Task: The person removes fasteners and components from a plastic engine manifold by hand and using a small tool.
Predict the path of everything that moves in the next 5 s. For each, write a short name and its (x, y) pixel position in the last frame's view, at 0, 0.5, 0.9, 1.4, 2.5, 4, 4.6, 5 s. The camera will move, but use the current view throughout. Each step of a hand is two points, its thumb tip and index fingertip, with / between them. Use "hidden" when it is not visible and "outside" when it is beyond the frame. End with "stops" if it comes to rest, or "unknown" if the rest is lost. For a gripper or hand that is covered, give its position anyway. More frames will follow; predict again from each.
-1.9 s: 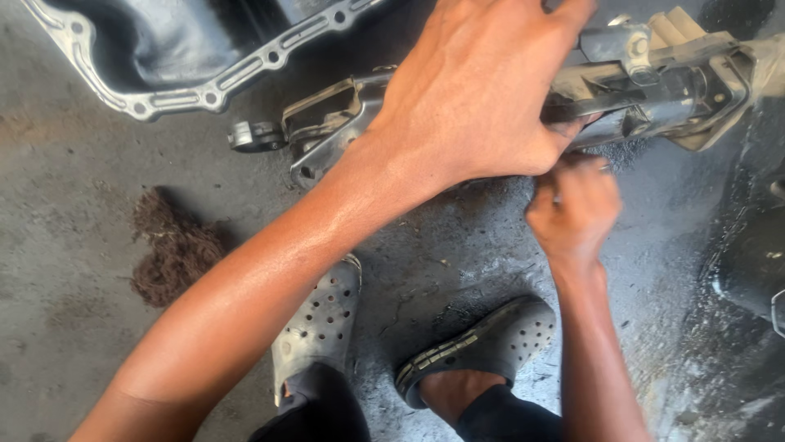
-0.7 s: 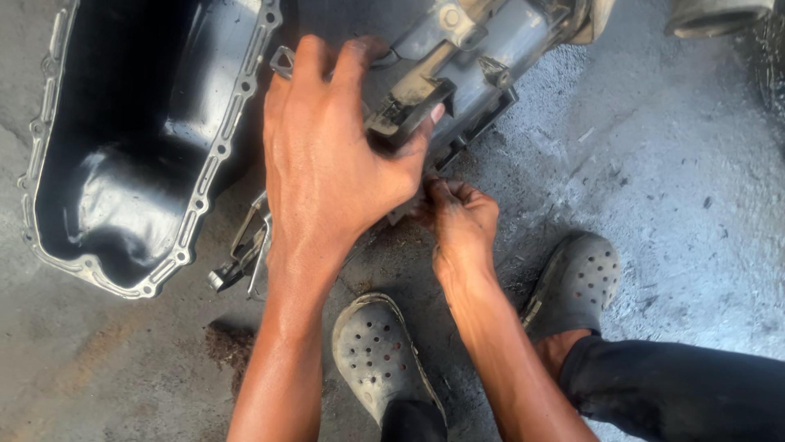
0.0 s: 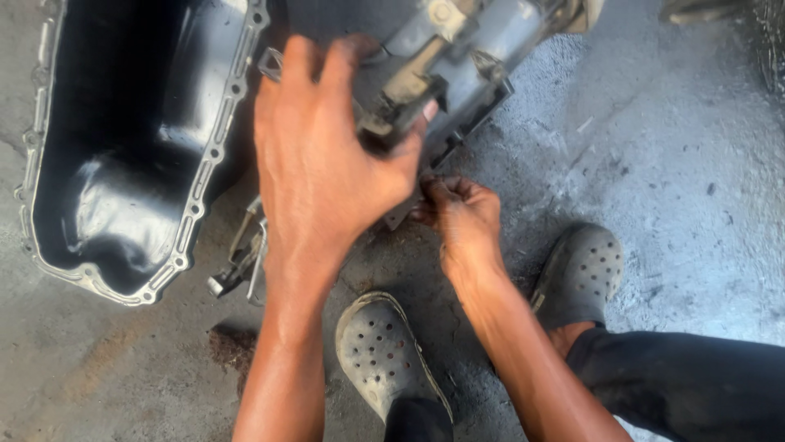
small flat metal blade: (406, 209) (408, 202) (410, 196) hidden hidden (510, 143) (515, 136) (522, 127)
left hand: (417, 120)/(362, 47) (416, 125)/(364, 42) (415, 125)/(358, 40) (415, 137)/(362, 46) (411, 129)/(354, 44) (430, 108)/(373, 36) stops
right hand: (433, 175)/(424, 180) (440, 165)/(435, 167) (438, 160)/(429, 162) (430, 181)/(424, 185) (467, 161)/(455, 154) (466, 142)/(460, 139) (472, 142)/(462, 144) (471, 138)/(465, 138)

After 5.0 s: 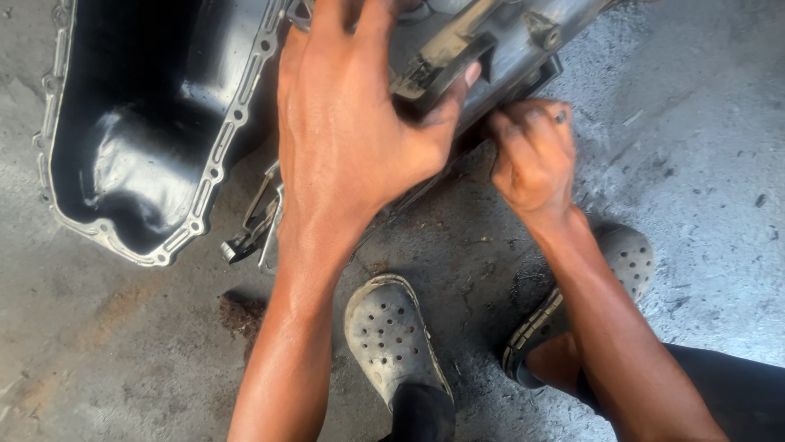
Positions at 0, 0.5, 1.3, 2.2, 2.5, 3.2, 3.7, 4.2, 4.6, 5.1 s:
plastic engine manifold with metal brackets: (435, 80) (435, 81) (433, 80) (433, 81) (427, 83) (432, 79) (427, 81) (423, 80) stops
small flat metal blade: (561, 118) (562, 118) (562, 111) (552, 118) (554, 117) (534, 120) (520, 129) (531, 128) (538, 123) (555, 108)
left hand: (460, 79)/outside (458, 85)/(404, 0) (458, 84)/outside (463, 80)/(409, 2) (453, 79)/(396, 10) (456, 78)/outside (456, 79)/outside (453, 78)/outside (450, 82)/outside (445, 84)/outside
right hand: (503, 125)/(497, 125) (498, 121)/(491, 122) (500, 121)/(492, 121) (496, 127)/(489, 114) (500, 120)/(490, 115) (485, 140)/(471, 130) (481, 145)/(471, 142) (480, 143)/(469, 134) (477, 141)/(467, 133) (496, 131)/(485, 121)

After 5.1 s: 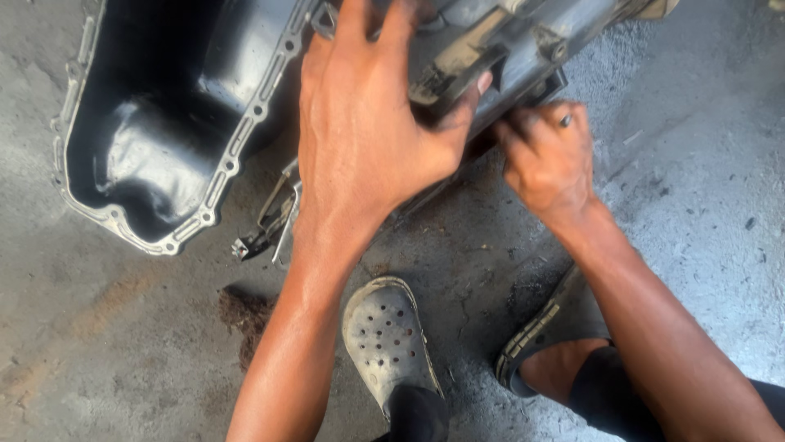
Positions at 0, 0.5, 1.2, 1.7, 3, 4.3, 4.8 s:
small flat metal blade: (565, 122) (561, 122) (558, 130) (547, 132) (514, 183) (444, 188) (447, 191)
left hand: (469, 91)/outside (473, 90)/outside (474, 88)/(416, 8) (464, 88)/(408, 4) (479, 90)/(418, 9) (470, 96)/(410, 11) (471, 97)/(411, 12)
right hand: (506, 142)/(496, 132) (508, 138)/(493, 133) (509, 144)/(491, 135) (506, 149)/(487, 133) (512, 184)/(530, 166) (471, 162)/(459, 170) (480, 150)/(471, 159)

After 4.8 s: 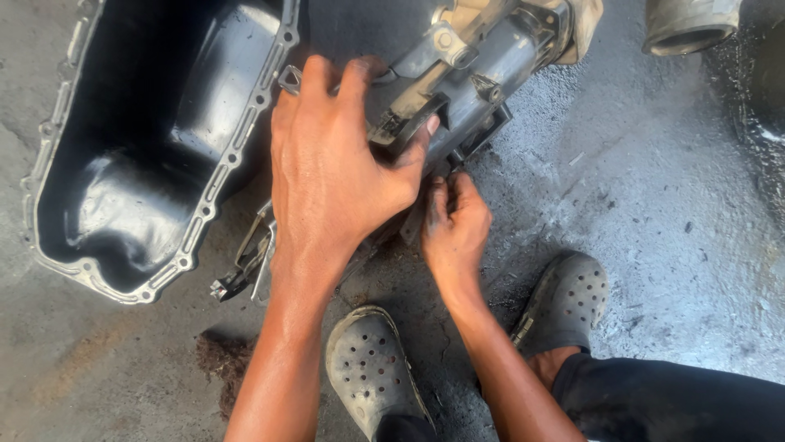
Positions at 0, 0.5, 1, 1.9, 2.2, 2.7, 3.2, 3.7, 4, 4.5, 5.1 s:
right hand: (441, 177)/(435, 186) (445, 180)/(439, 184) (446, 178)/(439, 183) (444, 183)/(441, 183) (437, 189)/(431, 192) (432, 190)/(420, 204) (434, 178)/(424, 200) (436, 186)/(425, 204) (433, 188)/(424, 206) stops

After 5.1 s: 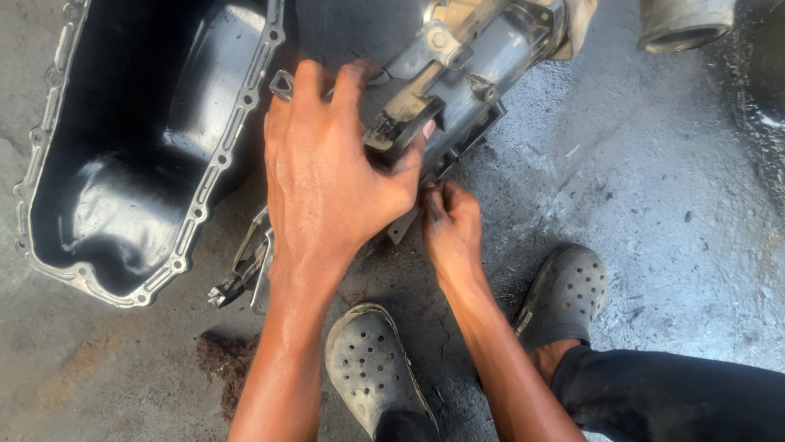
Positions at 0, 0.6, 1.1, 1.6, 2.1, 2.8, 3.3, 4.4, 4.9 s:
small flat metal blade: (406, 220) (441, 200) (437, 207) (420, 207) (407, 216) (435, 185) (441, 210) (447, 177) (482, 185)
right hand: (428, 184)/(418, 200) (448, 179)/(438, 183) (447, 185)/(440, 185) (435, 183)/(423, 195) (427, 182)/(420, 205) (446, 172)/(439, 181) (449, 183)/(437, 185) (448, 188)/(457, 183) (497, 166)/(492, 183)

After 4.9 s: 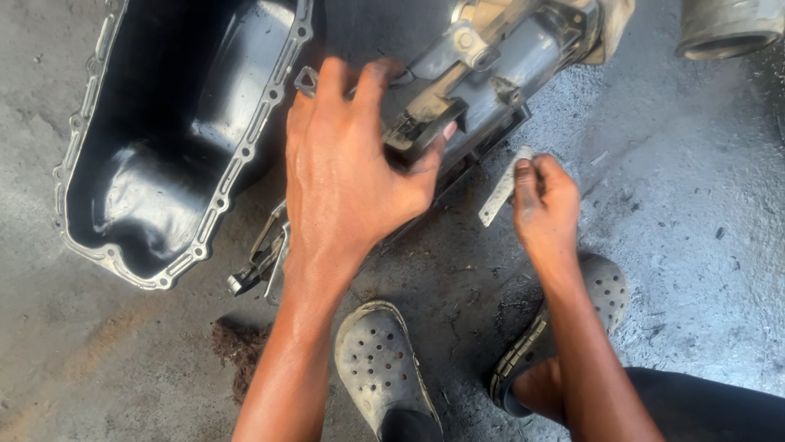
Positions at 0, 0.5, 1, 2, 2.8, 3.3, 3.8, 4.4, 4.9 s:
plastic engine manifold with metal brackets: (426, 128) (444, 129) (443, 132) (456, 146) stops
small flat metal blade: (504, 188) (474, 191) (412, 238) (407, 235) (385, 258) (379, 252) (386, 249) (385, 243) (381, 253)
left hand: (442, 139)/(386, 72) (454, 127)/(403, 54) (466, 129)/(423, 68) (476, 147)/(444, 81) (477, 153)/(452, 82) (480, 141)/(449, 87) (484, 141)/(452, 79) (483, 140)/(456, 81) (475, 147)/(450, 82)
right hand: (521, 169)/(515, 186) (469, 200)/(477, 187) (425, 220)/(431, 216) (412, 229)/(405, 231) (411, 228)/(402, 233) (413, 223)/(404, 221) (413, 219)/(403, 223) (407, 221)/(399, 230) (407, 221)/(401, 227)

